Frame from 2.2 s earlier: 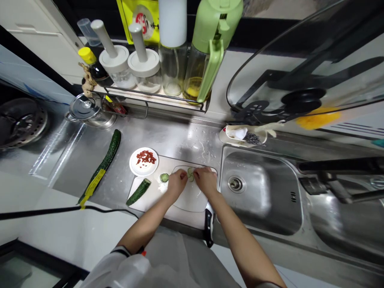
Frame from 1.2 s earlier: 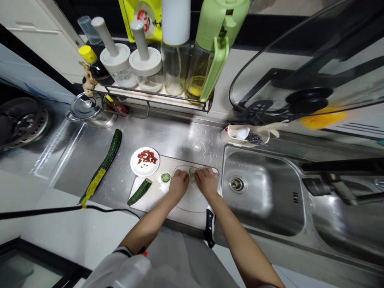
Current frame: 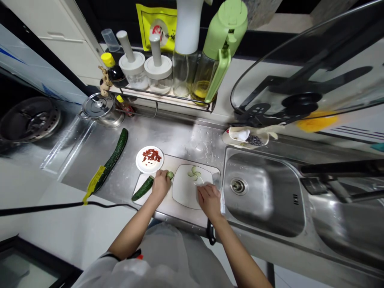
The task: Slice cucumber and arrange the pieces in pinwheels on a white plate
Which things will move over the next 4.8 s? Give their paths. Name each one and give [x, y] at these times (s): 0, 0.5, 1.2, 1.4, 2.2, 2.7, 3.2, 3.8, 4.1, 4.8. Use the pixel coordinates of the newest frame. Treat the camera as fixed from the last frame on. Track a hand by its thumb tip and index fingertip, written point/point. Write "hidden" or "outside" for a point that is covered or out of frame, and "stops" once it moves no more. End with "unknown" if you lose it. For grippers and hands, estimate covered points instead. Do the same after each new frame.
half-moon cucumber slice: hidden hidden hidden hidden [191, 189] [198, 190] stops
half-moon cucumber slice: hidden hidden hidden hidden [193, 189] [204, 189] [206, 188] stops
left hand: [167, 177]/[169, 171] [168, 177]/[170, 170] [166, 177]/[169, 175] [169, 179]/[171, 178] [190, 181]/[193, 188] [197, 188]/[196, 185] [200, 189]/[201, 187] [199, 188]/[201, 189] [200, 191]/[201, 191] [193, 186]/[196, 183]
right hand: [199, 190]/[197, 189] [198, 193]/[195, 192] [197, 193]/[195, 192] [196, 191]/[192, 189] [195, 191]/[194, 190] [206, 193]/[206, 192] [211, 189]/[210, 190] [213, 189]/[212, 188] [212, 199]/[209, 191] [210, 199]/[208, 191]

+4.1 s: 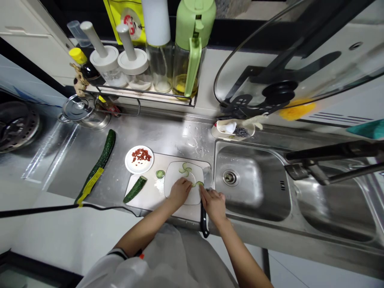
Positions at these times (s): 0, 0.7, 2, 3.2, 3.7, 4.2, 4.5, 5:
half-moon cucumber slice: hidden hidden hidden [182, 193] [190, 188] [195, 183] stops
half-moon cucumber slice: hidden hidden hidden [185, 192] [194, 193] [197, 190] stops
left hand: [191, 186]/[193, 186] [184, 182]/[186, 179] [158, 177]/[161, 175] [184, 186]/[182, 194] [189, 189]/[189, 186] [193, 182]/[195, 181] [194, 180]/[196, 180] [195, 178]/[195, 179]
right hand: [203, 193]/[200, 186] [201, 193]/[199, 186] [195, 194]/[192, 191] [188, 194]/[185, 193] [196, 196]/[195, 195] [201, 192]/[198, 190] stops

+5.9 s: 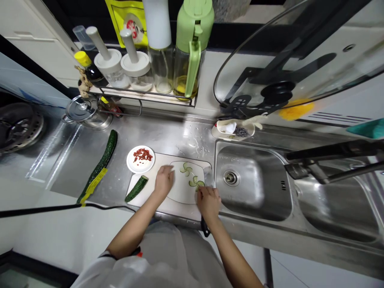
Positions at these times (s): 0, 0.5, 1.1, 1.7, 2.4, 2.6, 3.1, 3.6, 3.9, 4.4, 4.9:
half-moon cucumber slice: hidden hidden hidden [176, 182] [180, 189] [181, 190] [182, 186] [182, 188] [181, 189] stops
half-moon cucumber slice: hidden hidden hidden hidden [182, 190] [183, 192] [185, 197] [183, 199] stops
left hand: [171, 172]/[174, 166] [159, 175]/[160, 171] [159, 175]/[161, 172] [173, 183]/[173, 183] [180, 181]/[181, 189] [181, 182]/[184, 189] [183, 186]/[183, 184] [182, 188]/[183, 188] [182, 188]/[182, 187] [181, 187]/[182, 187] [162, 175]/[164, 170]
right hand: [200, 191]/[199, 190] [196, 193]/[195, 193] [195, 195]/[194, 194] [187, 191]/[184, 183] [187, 192]/[184, 192] [186, 194]/[184, 194] [188, 195]/[186, 196] stops

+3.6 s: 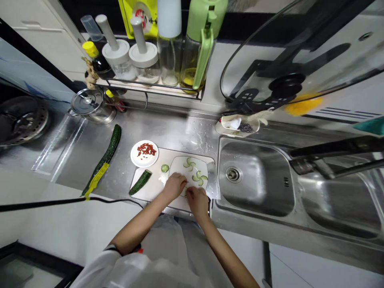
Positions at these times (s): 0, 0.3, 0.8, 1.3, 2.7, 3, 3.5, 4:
half-moon cucumber slice: hidden hidden hidden hidden [183, 181] [185, 184] [185, 188] [186, 184]
half-moon cucumber slice: hidden hidden hidden hidden [185, 181] [187, 184] [188, 188] [190, 189]
left hand: [186, 182]/[187, 183] [186, 182]/[185, 182] [185, 181]/[185, 181] [166, 170]/[168, 165] [184, 183]/[183, 181] [186, 182]/[185, 186] [189, 182]/[188, 190] [186, 184]/[185, 182]
right hand: [189, 191]/[188, 191] [189, 191]/[187, 192] [189, 191]/[187, 192] [190, 191]/[187, 191] [188, 183]/[186, 180] [190, 185]/[188, 186] [190, 188]/[189, 192] [192, 187]/[190, 190]

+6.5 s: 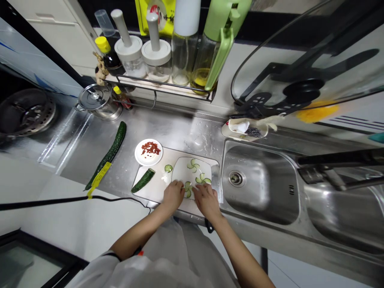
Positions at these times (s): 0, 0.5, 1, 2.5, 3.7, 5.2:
half-moon cucumber slice: hidden hidden hidden [183, 180] [176, 174] [176, 173]
half-moon cucumber slice: hidden hidden hidden [185, 181] [181, 173] [184, 173]
left hand: [184, 188]/[183, 188] [167, 173]/[168, 167] [166, 171]/[167, 167] [185, 177]/[185, 175] [174, 173]/[176, 170] [168, 170]/[168, 166]
right hand: [196, 195]/[192, 188] [196, 192]/[193, 189] [194, 193]/[191, 189] [188, 181]/[186, 181] [184, 172]/[185, 173] [188, 184]/[186, 180]

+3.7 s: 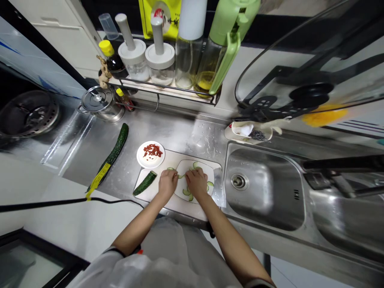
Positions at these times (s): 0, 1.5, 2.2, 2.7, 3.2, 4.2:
thin round cucumber slice: hidden [171, 171] [171, 170] [172, 171] [179, 176] [185, 178]
left hand: [176, 176]/[178, 173] [169, 173]/[170, 169] [169, 172]/[169, 169] [170, 172]/[169, 170] [177, 179]/[176, 178] [184, 178]/[182, 174]
right hand: [187, 175]/[187, 176] [190, 187]/[188, 184] [190, 188]/[188, 185] [190, 189]/[188, 186] [186, 184]/[183, 177] [189, 186]/[186, 183]

